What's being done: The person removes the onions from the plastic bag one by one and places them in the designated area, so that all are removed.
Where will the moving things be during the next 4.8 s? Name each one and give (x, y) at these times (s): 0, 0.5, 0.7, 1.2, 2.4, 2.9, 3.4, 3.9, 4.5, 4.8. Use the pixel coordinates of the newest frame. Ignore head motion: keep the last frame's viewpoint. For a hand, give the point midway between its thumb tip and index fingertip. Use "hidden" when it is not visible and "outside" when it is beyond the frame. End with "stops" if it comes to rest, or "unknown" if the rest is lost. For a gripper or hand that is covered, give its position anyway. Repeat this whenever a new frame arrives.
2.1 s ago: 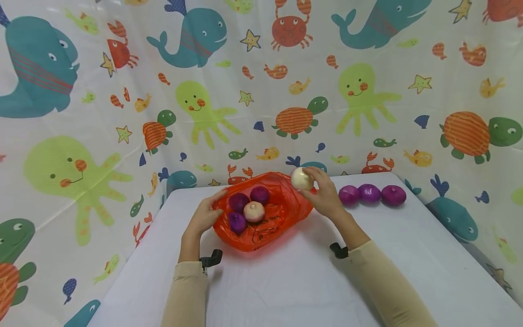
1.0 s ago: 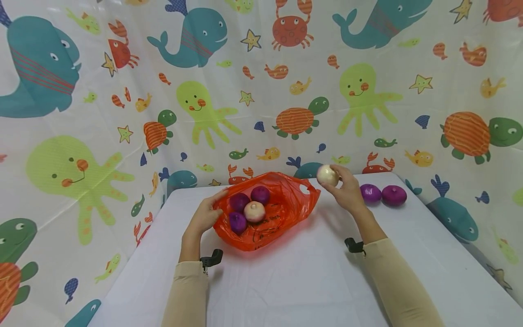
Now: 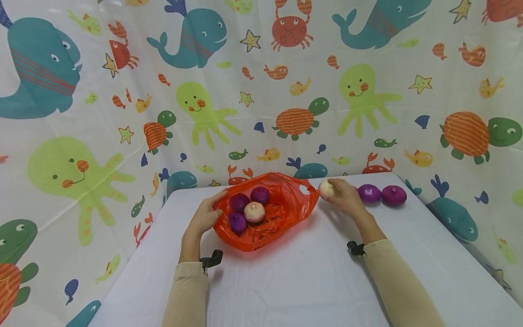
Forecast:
right hand: (323, 189) (321, 194) (321, 195) (321, 198) (324, 192) (309, 178) (277, 188) (256, 197) (248, 202) (247, 206)

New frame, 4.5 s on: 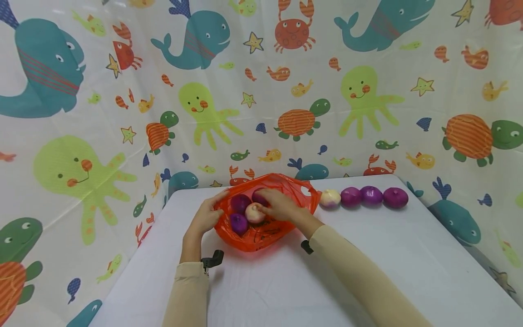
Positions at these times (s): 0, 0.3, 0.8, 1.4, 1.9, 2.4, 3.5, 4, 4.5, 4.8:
white onion: (255, 213) (254, 213) (254, 214) (254, 216) (256, 211) (263, 200) (282, 199) (295, 193) (308, 187) (316, 186)
right hand: (250, 202) (249, 207) (247, 215) (247, 217) (249, 212) (256, 203) (276, 201) (288, 195) (302, 189) (311, 188)

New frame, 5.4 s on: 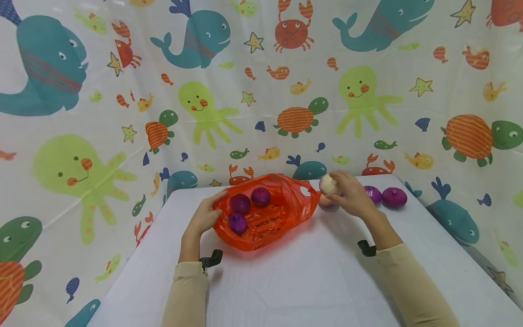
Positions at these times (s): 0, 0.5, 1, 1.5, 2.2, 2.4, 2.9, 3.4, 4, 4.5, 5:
white onion: (329, 185) (342, 191) (358, 190) (373, 192) (389, 196) (391, 198) (396, 205) (399, 209) (403, 213) stops
right hand: (325, 186) (338, 191) (354, 192) (368, 191) (383, 196) (386, 198) (391, 206) (395, 208) (399, 213) stops

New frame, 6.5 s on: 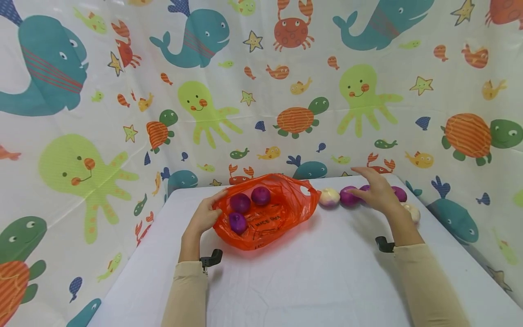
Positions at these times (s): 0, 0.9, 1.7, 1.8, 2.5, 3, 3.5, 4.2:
right hand: (347, 180) (306, 184) (278, 190) (274, 191) (251, 202) (239, 211) (231, 215) (231, 223)

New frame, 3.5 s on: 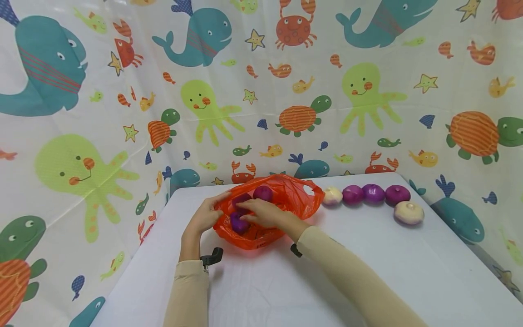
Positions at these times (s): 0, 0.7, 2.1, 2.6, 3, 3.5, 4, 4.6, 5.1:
purple onion: (239, 223) (240, 222) (248, 209) (260, 198) (273, 198) (281, 197) (287, 194) (299, 188) (307, 185)
right hand: (233, 214) (233, 223) (239, 210) (252, 200) (264, 200) (272, 199) (278, 196) (291, 191) (299, 187)

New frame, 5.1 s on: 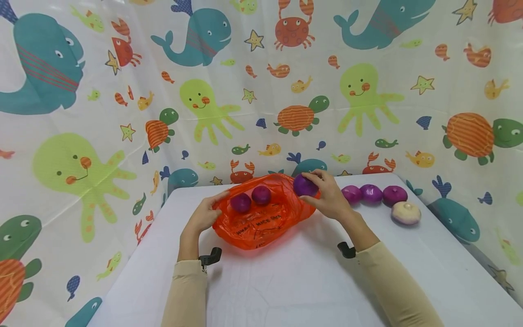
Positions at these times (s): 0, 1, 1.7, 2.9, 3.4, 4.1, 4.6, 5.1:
purple onion: (306, 185) (321, 185) (342, 186) (367, 196) (371, 203) (373, 208) stops
right hand: (297, 187) (314, 186) (335, 186) (359, 197) (364, 205) (366, 208) stops

